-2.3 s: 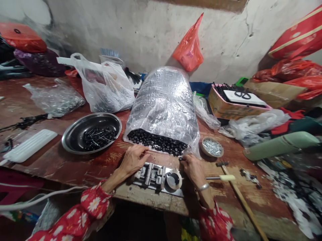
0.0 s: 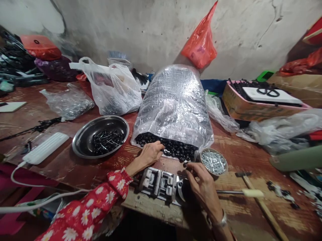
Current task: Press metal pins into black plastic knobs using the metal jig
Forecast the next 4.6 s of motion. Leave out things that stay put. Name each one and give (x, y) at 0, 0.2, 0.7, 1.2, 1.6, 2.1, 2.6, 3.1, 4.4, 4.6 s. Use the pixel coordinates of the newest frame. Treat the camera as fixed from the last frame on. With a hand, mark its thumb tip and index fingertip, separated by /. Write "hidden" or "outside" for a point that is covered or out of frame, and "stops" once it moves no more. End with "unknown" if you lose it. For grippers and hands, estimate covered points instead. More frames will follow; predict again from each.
black plastic knob: (163, 149) (162, 150) (153, 170) (151, 185) (147, 185) (150, 186) hidden hidden hidden hidden
black plastic knob: (185, 165) (185, 178) (169, 190) (164, 190) (164, 190) (164, 190) (168, 190) hidden hidden hidden
left hand: (161, 151)/(163, 152) (160, 151)/(162, 152) (154, 172)/(160, 168) (150, 185)/(154, 182) (146, 186)/(150, 181) (146, 186)/(150, 186) (147, 184)/(150, 183) (164, 154)/(166, 153) (148, 175)/(152, 174) (147, 175)/(154, 172)
right hand: (188, 169)/(186, 167) (187, 182)/(184, 174) (174, 194)/(168, 190) (169, 192)/(163, 187) (169, 193)/(166, 188) (169, 192)/(166, 188) (175, 190)/(171, 188) (185, 160)/(182, 159) (173, 185)/(169, 181) (172, 186)/(169, 182)

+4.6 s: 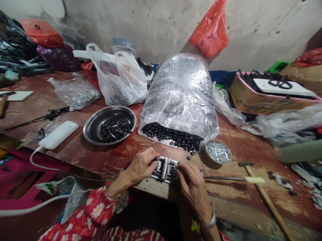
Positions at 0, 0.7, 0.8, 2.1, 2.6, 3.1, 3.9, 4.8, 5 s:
left hand: (156, 161)/(162, 158) (160, 162)/(161, 162) (160, 162)/(162, 160) (158, 160)/(160, 161) (145, 161)/(148, 160) (147, 160)/(150, 162) (139, 160)/(142, 159) (136, 162)/(140, 157) (136, 162)/(139, 156)
right hand: (180, 171)/(177, 168) (177, 167)/(174, 164) (177, 167)/(174, 166) (176, 167)/(174, 167) (175, 166)/(174, 167) (175, 167)/(174, 168) (197, 190)/(196, 189) (207, 195)/(203, 198) (206, 195)/(203, 198)

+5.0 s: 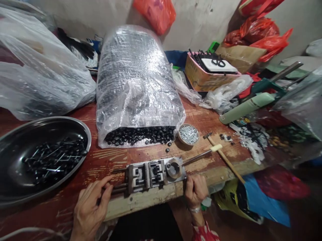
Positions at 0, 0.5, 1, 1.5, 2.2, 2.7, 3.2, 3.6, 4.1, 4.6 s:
left hand: (110, 188)/(112, 178) (110, 185)/(109, 177) (110, 185)/(108, 178) (111, 186)/(110, 178) (126, 160)/(129, 158) (136, 156)/(137, 156) (147, 144)/(147, 144) stops
right hand: (189, 178)/(187, 182) (194, 179)/(193, 176) (193, 176)/(191, 175) (195, 177)/(193, 175) (169, 148)/(170, 152) (166, 152)/(166, 152) (168, 149)/(165, 150) (181, 140)/(178, 139) (185, 135)/(179, 133) (187, 128)/(184, 129)

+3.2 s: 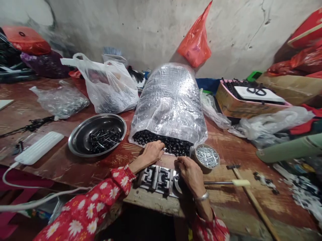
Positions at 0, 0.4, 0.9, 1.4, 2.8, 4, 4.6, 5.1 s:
metal pin: hidden hidden hidden (199, 151) (200, 155) (156, 173) (155, 174) (156, 183)
left hand: (162, 151)/(162, 151) (161, 149)/(162, 147) (161, 151)/(162, 150) (161, 151)/(162, 150) (197, 154)/(198, 158) (152, 175)/(156, 176) (152, 176)/(157, 176) (150, 183)/(157, 181)
right hand: (180, 161)/(177, 161) (195, 156)/(192, 155) (201, 154)/(196, 151) (205, 148)/(201, 148) (205, 155)/(202, 157) (207, 188)/(208, 186) (197, 196)/(196, 193) (201, 198)/(200, 195)

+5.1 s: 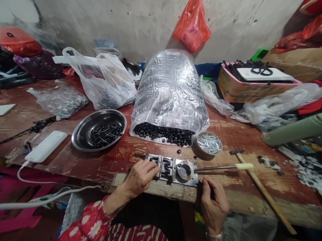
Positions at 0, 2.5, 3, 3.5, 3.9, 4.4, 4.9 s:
metal jig lever with cream handle: (223, 168) hidden hidden (207, 203) (235, 188) (223, 168) (223, 168)
left hand: (154, 172)/(160, 170) (156, 183)/(152, 153) (154, 178)/(153, 155) (151, 170)/(154, 168) (153, 170)/(155, 169) (113, 140)/(112, 139) (157, 143)/(157, 141)

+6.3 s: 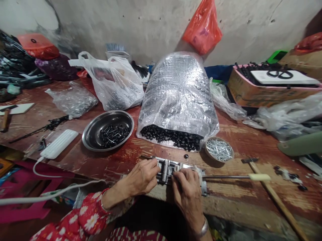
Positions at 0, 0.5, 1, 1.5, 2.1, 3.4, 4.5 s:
small wooden-handled hammer: (273, 197) (273, 197) (281, 207) (269, 174) (277, 175) stops
left hand: (154, 174)/(156, 175) (156, 173)/(160, 172) (155, 173)/(159, 169) (155, 174)/(159, 169) (157, 166)/(160, 163) stops
right hand: (177, 179)/(174, 176) (177, 178)/(174, 175) (273, 205)/(276, 200) (275, 185)/(273, 180) (244, 181)/(242, 174) (181, 174)/(178, 171) (175, 167)/(175, 169)

